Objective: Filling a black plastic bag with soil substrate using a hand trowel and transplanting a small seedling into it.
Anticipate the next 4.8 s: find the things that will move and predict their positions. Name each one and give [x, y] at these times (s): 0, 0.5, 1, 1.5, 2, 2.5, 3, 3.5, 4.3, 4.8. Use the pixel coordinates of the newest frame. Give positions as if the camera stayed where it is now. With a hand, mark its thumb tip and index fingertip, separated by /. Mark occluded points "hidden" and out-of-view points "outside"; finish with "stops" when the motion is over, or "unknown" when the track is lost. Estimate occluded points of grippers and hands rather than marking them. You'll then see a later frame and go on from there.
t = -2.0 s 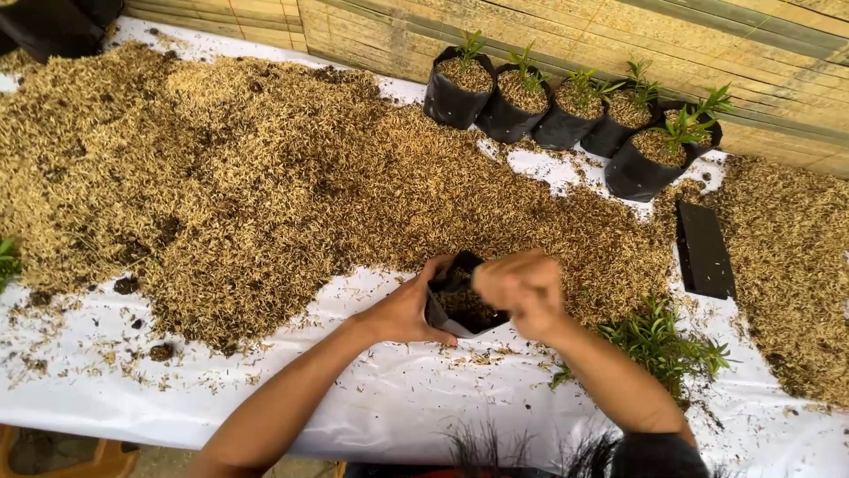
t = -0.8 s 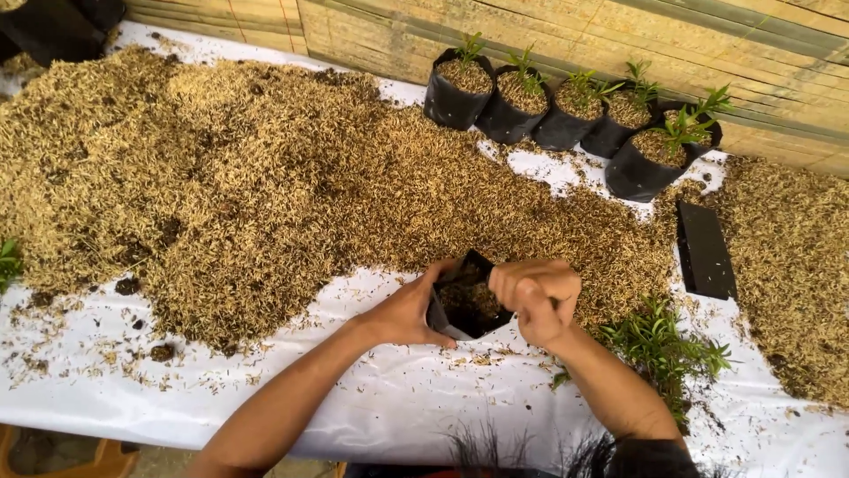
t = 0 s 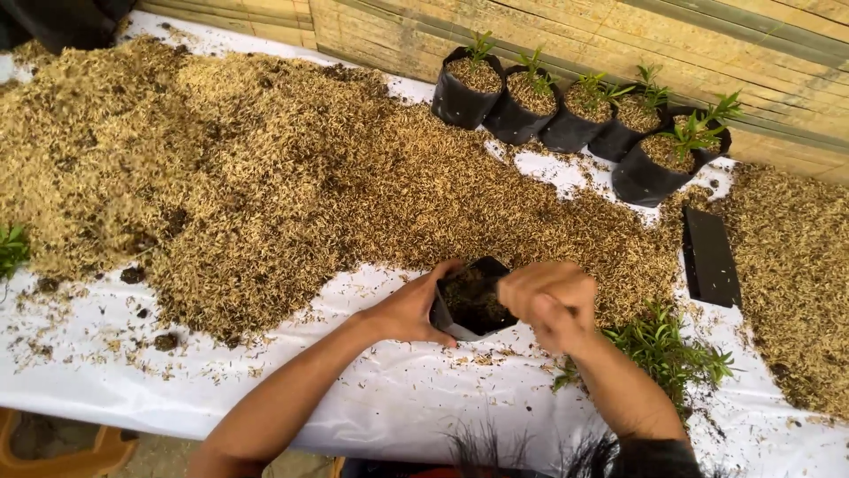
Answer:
open black plastic planting bag: [470, 301] [470, 300] [470, 302] [471, 302] [472, 302] [474, 306] [476, 304] [481, 300] stops
dark hand trowel: [495, 292] [488, 293] [493, 319] [495, 312] [503, 302] [499, 317] [495, 325] [507, 277] [541, 289] [513, 290]
left hand: [459, 349]/[467, 261] [456, 351]/[465, 264] [459, 349]/[468, 262] [461, 353]/[469, 265] [460, 353]/[468, 266] [464, 357]/[467, 263] [467, 355]/[467, 261] [474, 347]/[466, 258] [484, 336]/[462, 254] [477, 338]/[465, 260]
right hand: [534, 298]/[544, 335] [523, 294]/[538, 326] [516, 314]/[532, 348] [520, 312]/[531, 345] [542, 314]/[547, 345] [527, 312]/[534, 350] [514, 337]/[538, 355] [547, 272]/[549, 317] [610, 293]/[574, 320] [529, 273]/[530, 315]

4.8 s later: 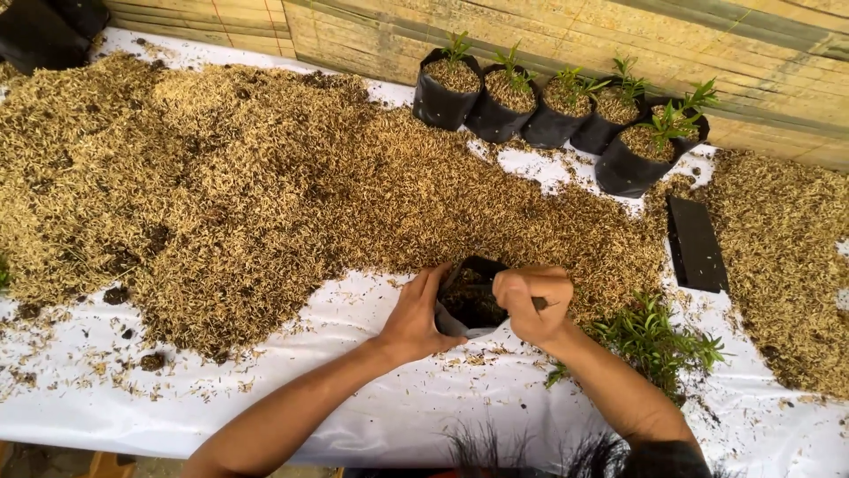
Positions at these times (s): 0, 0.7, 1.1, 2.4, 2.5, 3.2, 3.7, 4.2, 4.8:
dark hand trowel: [494, 293] [495, 306] [493, 289] [486, 290] [491, 289] [510, 307] [503, 273] [495, 307] [471, 285]
left hand: [464, 343]/[448, 264] [455, 335]/[451, 255] [456, 349]/[458, 263] [456, 340]/[455, 270] [452, 343]/[454, 270] [438, 304]/[446, 262] [442, 323]/[451, 264] [467, 355]/[450, 251] [461, 362]/[455, 255]
right hand: [508, 275]/[512, 317] [515, 299]/[523, 336] [524, 288]/[537, 325] [502, 281]/[519, 315] [509, 281]/[525, 314] [541, 306]/[558, 341] [533, 253]/[544, 292] [539, 289]/[536, 331] [485, 269]/[500, 314]

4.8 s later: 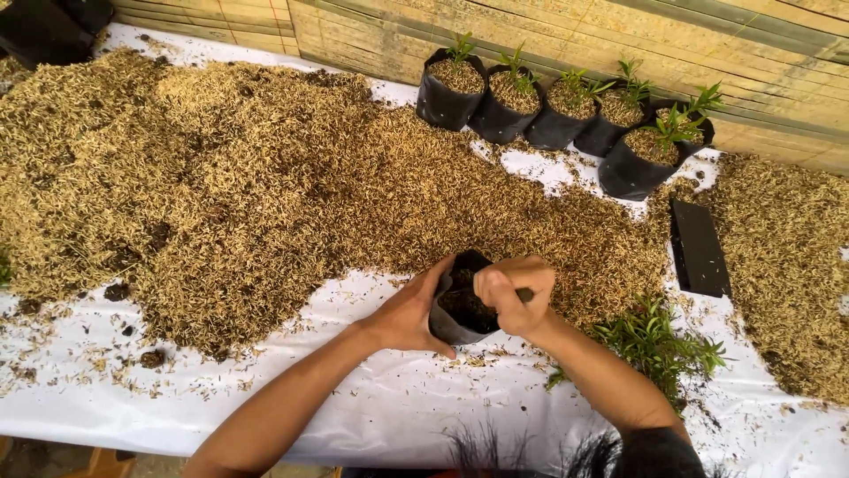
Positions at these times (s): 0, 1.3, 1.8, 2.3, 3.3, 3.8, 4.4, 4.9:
open black plastic planting bag: [462, 300] [462, 303] [474, 301] [476, 295] [473, 300] [469, 301] [469, 312] [467, 317]
dark hand trowel: [475, 284] [480, 298] [495, 312] [506, 291] [492, 293] [500, 285] [494, 296] [480, 299]
left hand: [463, 362]/[458, 255] [433, 334]/[450, 237] [428, 294]/[448, 246] [467, 346]/[449, 256] [460, 345]/[451, 257] [447, 343]/[450, 263] [453, 356]/[462, 269] [460, 358]/[467, 274]
right hand: [489, 269]/[503, 314] [486, 293]/[505, 327] [507, 305]/[521, 344] [534, 287]/[539, 325] [504, 283]/[513, 322] [527, 278]/[535, 319] [518, 299]/[535, 335] [496, 294]/[515, 332]

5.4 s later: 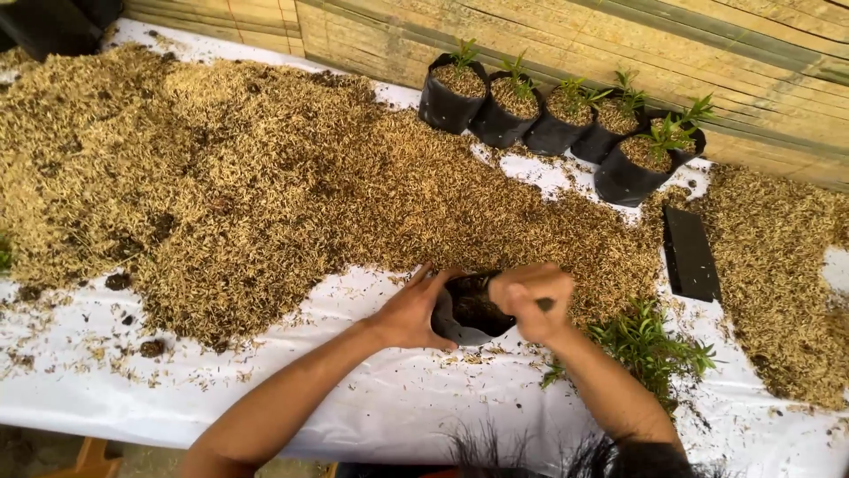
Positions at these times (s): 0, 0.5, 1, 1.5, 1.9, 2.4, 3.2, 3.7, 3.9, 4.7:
open black plastic planting bag: [471, 309] [476, 305] [482, 305] [458, 291] [475, 320] [475, 315] [466, 297] stops
dark hand trowel: [490, 291] [510, 298] [589, 302] [542, 314] [494, 263] [485, 241] [502, 276] [507, 285] [518, 280] [541, 263]
left hand: [458, 353]/[467, 271] [458, 354]/[463, 271] [461, 344]/[467, 273] [437, 336]/[453, 247] [456, 355]/[469, 286] [447, 353]/[464, 279] [455, 349]/[452, 251] [446, 350]/[447, 254] [451, 350]/[455, 254] [448, 315]/[448, 305]
right hand: [513, 287]/[522, 323] [517, 317]/[517, 295] [634, 306]/[630, 307] [561, 333]/[570, 331] [504, 281]/[511, 280] [503, 256]/[508, 255] [532, 286]/[530, 270] [533, 296]/[528, 284] [548, 290]/[539, 279] [494, 290]/[495, 268]

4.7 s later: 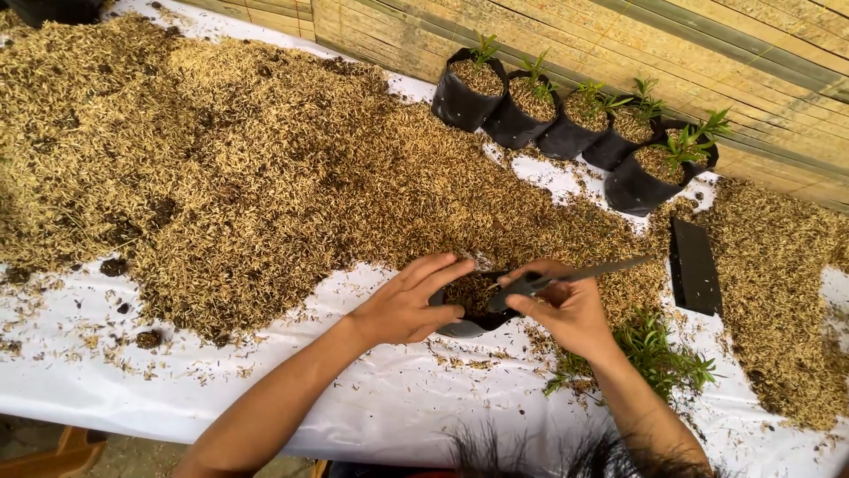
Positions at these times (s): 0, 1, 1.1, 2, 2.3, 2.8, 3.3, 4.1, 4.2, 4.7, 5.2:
dark hand trowel: [560, 276] [515, 273] [499, 278] [500, 296] [503, 289] [531, 301] [529, 294] [517, 300] [519, 303] [504, 276] [518, 294]
left hand: [458, 322]/[459, 312] [459, 355]/[459, 263] [456, 355]/[458, 263] [459, 354]/[461, 263] [461, 354]/[462, 265] [460, 349]/[463, 264] [463, 350]/[463, 266] [463, 355]/[465, 266] [463, 353]/[468, 265] [458, 342]/[464, 257] [465, 351]/[465, 280]
right hand: [509, 301]/[511, 278] [462, 279]/[467, 266] [451, 287]/[457, 272] [461, 307]/[462, 296] [472, 299]/[470, 286] [496, 309]/[497, 297] [495, 301]/[496, 286] [484, 322]/[481, 309] [488, 324]/[485, 309] [475, 287]/[475, 275] [476, 317]/[476, 304]

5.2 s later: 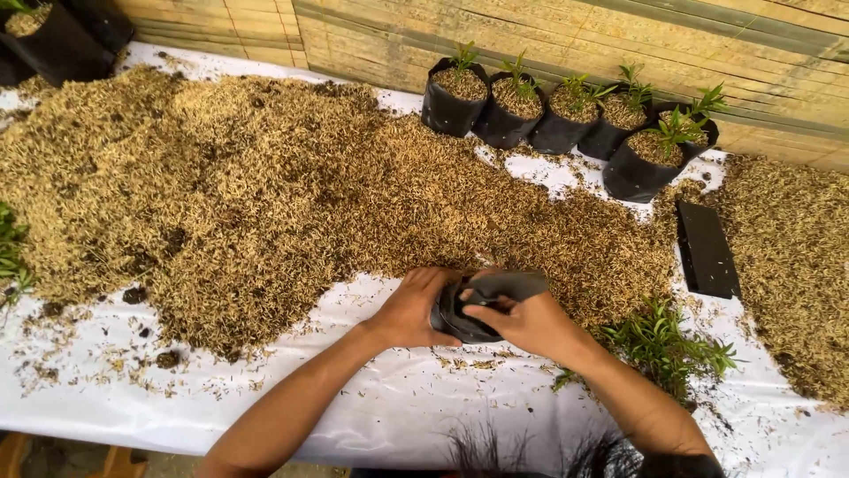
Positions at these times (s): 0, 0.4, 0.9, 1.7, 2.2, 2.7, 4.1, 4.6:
open black plastic planting bag: [466, 311] [474, 317] [490, 325] [497, 330] [480, 316] [476, 321] [480, 311] [477, 318]
dark hand trowel: [504, 287] [512, 315] [513, 296] [559, 295] [562, 289] [535, 299] [577, 241] [544, 280]
left hand: [463, 348]/[460, 279] [458, 366]/[443, 313] [482, 377]/[495, 269] [485, 305]/[474, 289] [467, 295]/[453, 303] [474, 268]/[477, 271] [468, 354]/[471, 272] [457, 372]/[460, 283]
right hand: [465, 312]/[464, 300] [492, 327]/[490, 314] [495, 314]/[489, 300] [517, 308]/[517, 289] [519, 305]/[524, 286] [499, 303]/[498, 285] [538, 282]/[533, 260] [579, 302]/[576, 298]

